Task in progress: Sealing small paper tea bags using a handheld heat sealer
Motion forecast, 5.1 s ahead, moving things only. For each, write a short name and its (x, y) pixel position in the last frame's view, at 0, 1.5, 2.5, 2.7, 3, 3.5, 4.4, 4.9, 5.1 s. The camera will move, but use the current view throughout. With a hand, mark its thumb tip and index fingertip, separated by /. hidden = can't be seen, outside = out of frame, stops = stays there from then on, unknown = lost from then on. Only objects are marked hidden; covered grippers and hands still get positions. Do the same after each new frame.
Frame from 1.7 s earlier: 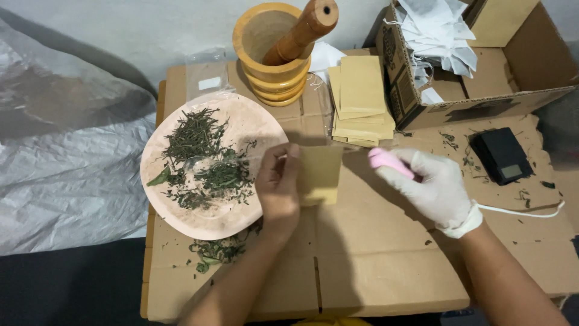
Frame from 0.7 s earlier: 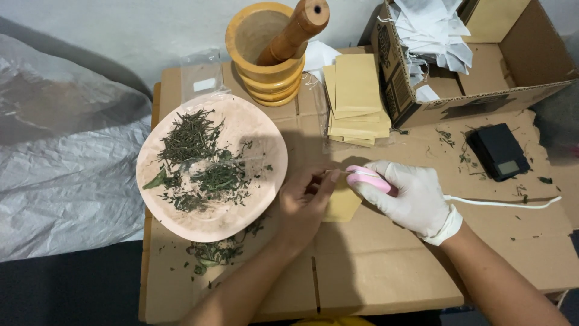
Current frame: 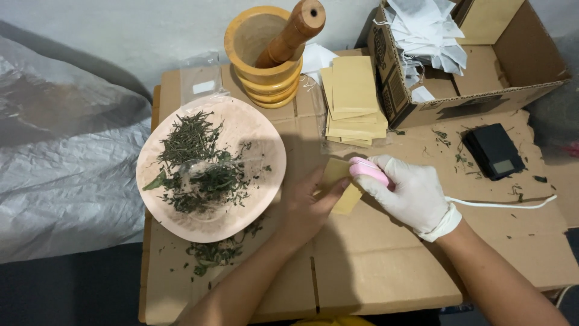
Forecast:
pink handheld heat sealer: (373, 173) (372, 177) (371, 185) stops
small brown paper bag: (341, 186) (347, 196) (349, 215) (347, 215) (347, 213) (345, 210) (347, 202) stops
left hand: (351, 178)/(350, 171) (353, 189)/(353, 179) (349, 201)/(346, 203) (351, 193)/(350, 204) (346, 193)/(348, 193) (346, 185)/(348, 182) (340, 180)/(341, 183) (338, 184)/(339, 185) (335, 182)/(336, 184)
right hand: (359, 180)/(365, 165) (361, 184)/(366, 171) (355, 188)/(359, 180) (354, 189)/(360, 182) (355, 187)/(362, 182) (354, 184)/(362, 181) stops

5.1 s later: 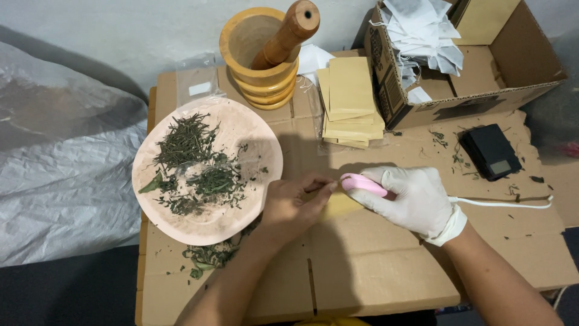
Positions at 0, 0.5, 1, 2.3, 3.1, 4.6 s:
pink handheld heat sealer: (367, 185) (365, 188) (363, 192) (382, 190) (369, 184) (366, 181)
small brown paper bag: (341, 202) (340, 206) (338, 210) (312, 174) (334, 194) (339, 198)
left hand: (330, 185)/(332, 186) (343, 187)/(344, 182) (343, 184)/(339, 182) (310, 176)/(297, 174) (321, 175)/(322, 175) (335, 179)/(332, 176)
right hand: (352, 191)/(357, 179) (347, 195)/(357, 177) (348, 198)/(359, 181) (370, 204)/(388, 190) (352, 200)/(347, 169) (356, 197)/(357, 173)

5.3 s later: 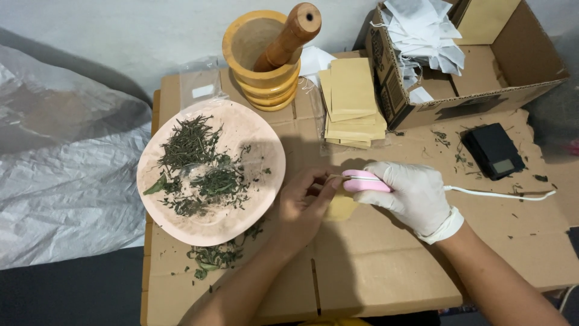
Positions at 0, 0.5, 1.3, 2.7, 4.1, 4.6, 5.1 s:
pink handheld heat sealer: (370, 182) (372, 182) (377, 180) (377, 184) (376, 187) stops
small brown paper bag: (341, 201) (343, 201) (342, 190) (335, 189) (335, 192) stops
left hand: (341, 179)/(336, 176) (340, 180)/(336, 175) (352, 185)/(350, 178) (349, 191)/(351, 179) (351, 193)/(353, 183) (351, 196)/(353, 184) (351, 198)/(350, 185)
right hand: (354, 197)/(360, 173) (358, 206)/(370, 181) (361, 198)/(378, 182) (350, 197)/(365, 184) (350, 194)/(372, 181) (353, 199)/(375, 188) (351, 200)/(374, 184)

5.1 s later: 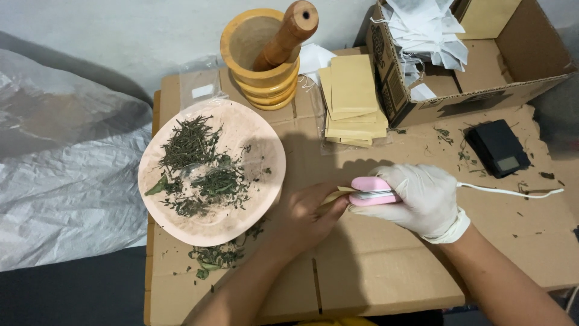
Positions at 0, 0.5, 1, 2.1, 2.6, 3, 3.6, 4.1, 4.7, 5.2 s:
small brown paper bag: (337, 195) (340, 195) (347, 193) (347, 178) (347, 179) (347, 180) (346, 184) (348, 191) (340, 185) (337, 187)
left hand: (351, 199)/(349, 185) (353, 196)/(348, 187) (340, 193)/(347, 180) (337, 179)/(342, 177) (334, 177)/(339, 176) (334, 180)/(341, 178) (344, 188)/(346, 182) (348, 198)/(351, 196) (337, 186)/(337, 180) (339, 186)/(338, 183)
right hand: (350, 200)/(373, 184) (351, 199)/(372, 179) (353, 195)/(365, 165) (354, 195)/(361, 165) (356, 195)/(363, 168) (354, 196)/(363, 168) (355, 202)/(364, 171) (359, 209)/(364, 173) (354, 209)/(366, 153) (347, 196)/(358, 179)

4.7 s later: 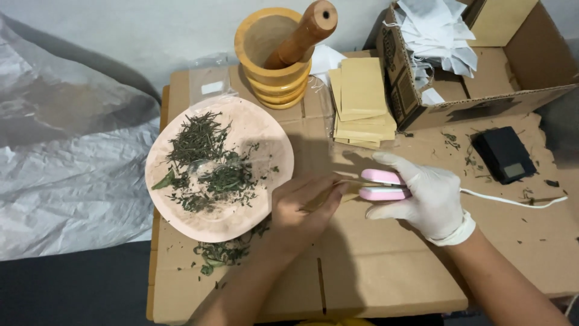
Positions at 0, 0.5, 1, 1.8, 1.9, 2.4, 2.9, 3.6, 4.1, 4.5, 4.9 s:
pink handheld heat sealer: (386, 186) (382, 188) (379, 193) (375, 196) (375, 196) (372, 196) (368, 192) (374, 181) (391, 165) (395, 173) (382, 188)
small brown paper bag: (355, 184) (351, 186) (355, 191) (331, 198) (330, 198) (331, 194) (335, 191) (342, 184) (338, 184) (342, 184) (349, 191)
left hand: (352, 185)/(351, 179) (353, 185)/(351, 182) (358, 191)/(352, 189) (352, 188)/(344, 190) (350, 188)/(345, 188) (346, 188)/(341, 186) (343, 193)/(340, 192) (344, 195)/(343, 192) (334, 190)/(328, 183) (322, 171)/(319, 172) (344, 183)/(340, 183)
right hand: (363, 209)/(378, 154) (358, 196)/(371, 180) (358, 203)/(373, 181) (356, 203)/(372, 193) (355, 203)/(373, 195) (357, 206)/(375, 192) (356, 200)/(376, 186) (365, 187)/(391, 183) (381, 172)/(404, 167) (371, 193)/(380, 146) (358, 202)/(368, 182)

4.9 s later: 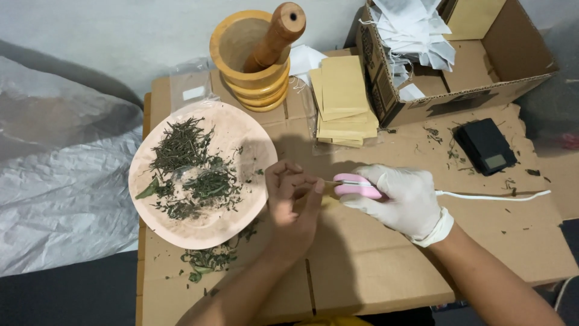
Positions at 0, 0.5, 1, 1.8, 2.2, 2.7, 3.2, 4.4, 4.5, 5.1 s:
pink handheld heat sealer: (362, 187) (365, 183) (372, 175) (360, 189) (363, 187) (374, 179) (368, 182) (378, 174) (378, 174) (374, 172)
small brown paper bag: (328, 192) (323, 188) (319, 185) (327, 193) (321, 188) (325, 182) (319, 192) (323, 175) (322, 171) (338, 135)
left hand: (323, 184)/(320, 184) (308, 174)/(306, 177) (297, 173)/(295, 174) (323, 184)/(315, 187) (310, 177)/(306, 180) (297, 173)/(298, 168) (318, 179)/(315, 176) (323, 193)/(316, 157) (317, 188)/(309, 146) (318, 177)/(307, 148)
right hand: (339, 202)/(347, 181) (340, 191)/(352, 178) (346, 186)/(360, 166) (335, 196)/(347, 185) (338, 190)/(350, 180) (351, 181)/(361, 177) (345, 186)/(355, 180) (358, 177)/(369, 170) (358, 177)/(369, 171) (364, 173)/(370, 168)

